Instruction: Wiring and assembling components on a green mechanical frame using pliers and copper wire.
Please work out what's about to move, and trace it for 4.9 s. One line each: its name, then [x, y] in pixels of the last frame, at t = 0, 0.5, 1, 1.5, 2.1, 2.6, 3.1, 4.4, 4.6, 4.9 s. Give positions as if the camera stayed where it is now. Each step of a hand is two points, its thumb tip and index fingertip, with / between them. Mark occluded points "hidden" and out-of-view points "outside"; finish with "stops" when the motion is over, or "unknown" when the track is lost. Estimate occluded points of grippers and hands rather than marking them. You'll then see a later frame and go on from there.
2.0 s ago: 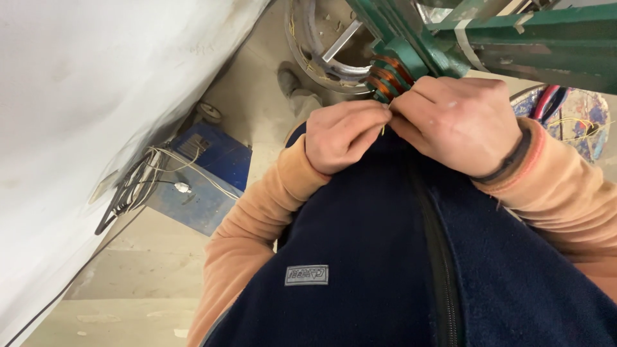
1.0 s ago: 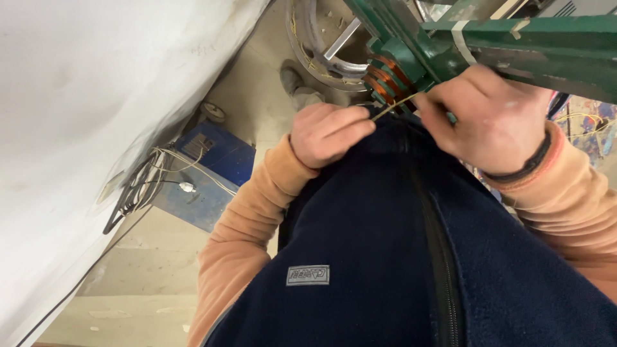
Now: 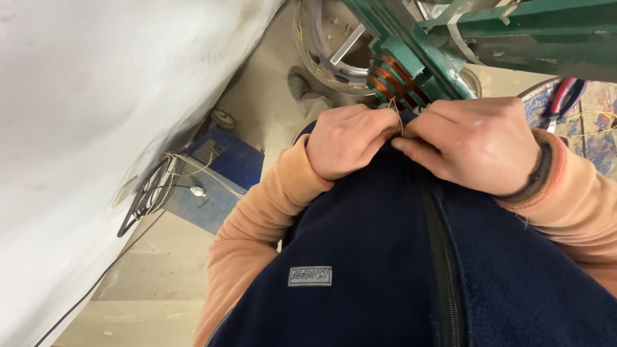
yellow tie wire: [395, 104] [399, 107] [391, 117] [389, 114] [388, 110] [394, 100] [362, 117] hidden hidden hidden
yellow tie wire: hidden hidden hidden hidden hidden hidden hidden [573, 131] [585, 135] [587, 126]
left hand: [390, 131]/[395, 120] [396, 129]/[400, 121] [386, 137]/[394, 127] [382, 126]/[386, 118] [380, 122]/[385, 124] [358, 125]/[365, 120] [346, 122]/[347, 113] [448, 171]/[454, 167] [462, 169]/[465, 165] [464, 170]/[468, 166]
right hand: [401, 143]/[419, 137] [409, 142]/[429, 136] [412, 131]/[397, 105] [400, 129]/[408, 122] [398, 117]/[396, 107] [450, 84]/[459, 99] [390, 182]/[392, 171] [581, 134]/[593, 134] [590, 141]/[601, 141] [581, 142]/[586, 137]

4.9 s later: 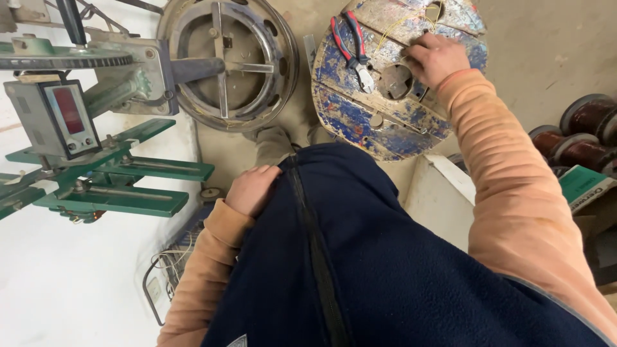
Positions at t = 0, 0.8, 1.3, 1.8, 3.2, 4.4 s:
yellow tie wire: [401, 45] [515, 30] [394, 110] [253, 203] [51, 228] [49, 228]
left hand: [271, 182]/[277, 174] [294, 166]/[295, 160] [309, 149]/[310, 142] [229, 236]/[229, 234] [130, 225]/[135, 197] [133, 236]/[144, 201]
right hand: [409, 62]/[409, 55] [512, 30]/[502, 32] [311, 152]/[307, 144] [276, 182]/[272, 176] [67, 232]/[59, 229] [62, 226]/[55, 226]

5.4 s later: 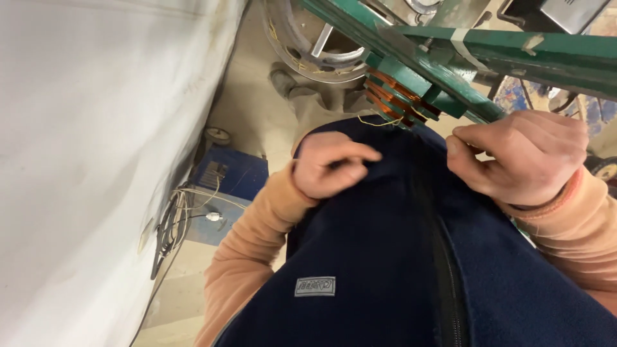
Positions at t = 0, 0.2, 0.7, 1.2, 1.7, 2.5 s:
yellow tie wire: [442, 137] [432, 130] [424, 124] [418, 124] [413, 131] [419, 128]
left hand: [363, 169]/[373, 157] [375, 181]/[393, 131] [356, 176]/[378, 123] [372, 174]/[405, 119] [388, 179]/[406, 142] [396, 159]/[424, 127]
right hand: [454, 134]/[466, 133] [452, 142]/[468, 141] [439, 139]/[455, 138] [428, 133]/[438, 131] [421, 137]/[431, 127] [425, 129]/[437, 124]

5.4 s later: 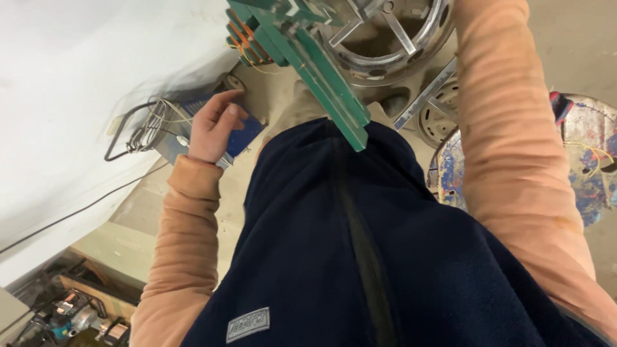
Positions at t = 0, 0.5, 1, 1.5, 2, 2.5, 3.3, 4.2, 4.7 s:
yellow tie wire: [247, 52] [247, 55] [230, 42] [243, 52] stops
copper wire piece: hidden hidden [307, 106] [279, 79] [266, 75] [256, 69] [223, 37] [228, 37] [214, 21]
left hand: [236, 107]/[241, 93] [255, 77]/[264, 63] [244, 62]/[256, 56] stops

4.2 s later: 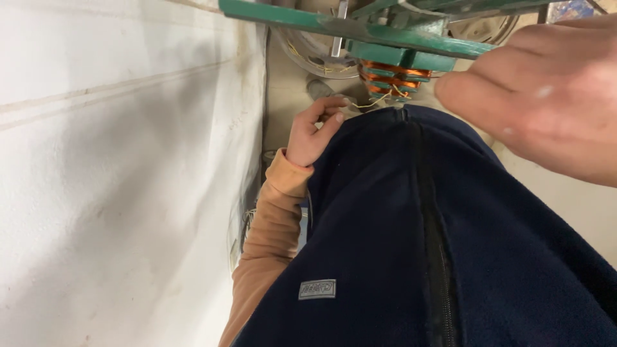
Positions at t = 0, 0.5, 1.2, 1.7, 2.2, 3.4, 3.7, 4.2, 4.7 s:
copper wire piece: [421, 78] [414, 72] [436, 77] [423, 77] [418, 79] [444, 102] [451, 108] [443, 106] [442, 118]
left hand: [340, 116]/[344, 101] [342, 116]/[345, 101] [340, 115]/[343, 100] [344, 117]/[347, 102] [339, 117]/[342, 103] [336, 116]/[338, 102] [335, 115]/[338, 101] [332, 112]/[335, 98] [328, 112]/[331, 97]
right hand: [485, 103]/[449, 80] [473, 92]/[459, 77] [506, 115]/[478, 96] [486, 109]/[465, 95] [471, 111]/[453, 92] [483, 160]/[476, 139] [496, 171]/[485, 150] [477, 166]/[471, 150] [471, 173]/[475, 165]

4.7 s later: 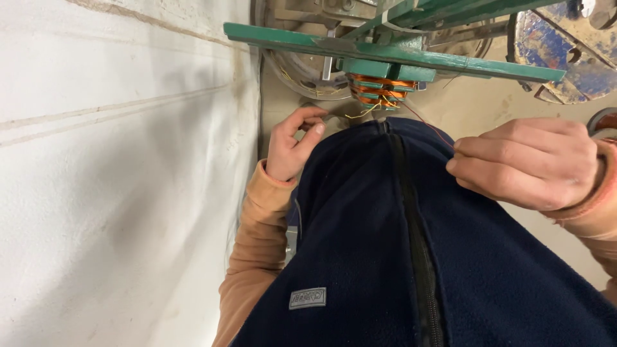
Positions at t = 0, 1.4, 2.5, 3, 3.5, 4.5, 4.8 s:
copper wire piece: [424, 121] [422, 129] [420, 116] [411, 104] [419, 107] [423, 100] [422, 105]
left hand: [321, 127]/[323, 113] [350, 117]/[358, 93] [350, 144]/[350, 130] [367, 128]/[353, 102] [405, 127]/[373, 96] [398, 135]/[389, 115] [391, 102]/[382, 87]
right hand: [455, 171]/[457, 161] [440, 158]/[461, 159] [441, 146]/[457, 140] [437, 125]/[434, 124] [450, 129]/[446, 127] [451, 115]/[453, 114] [445, 114]/[451, 113]

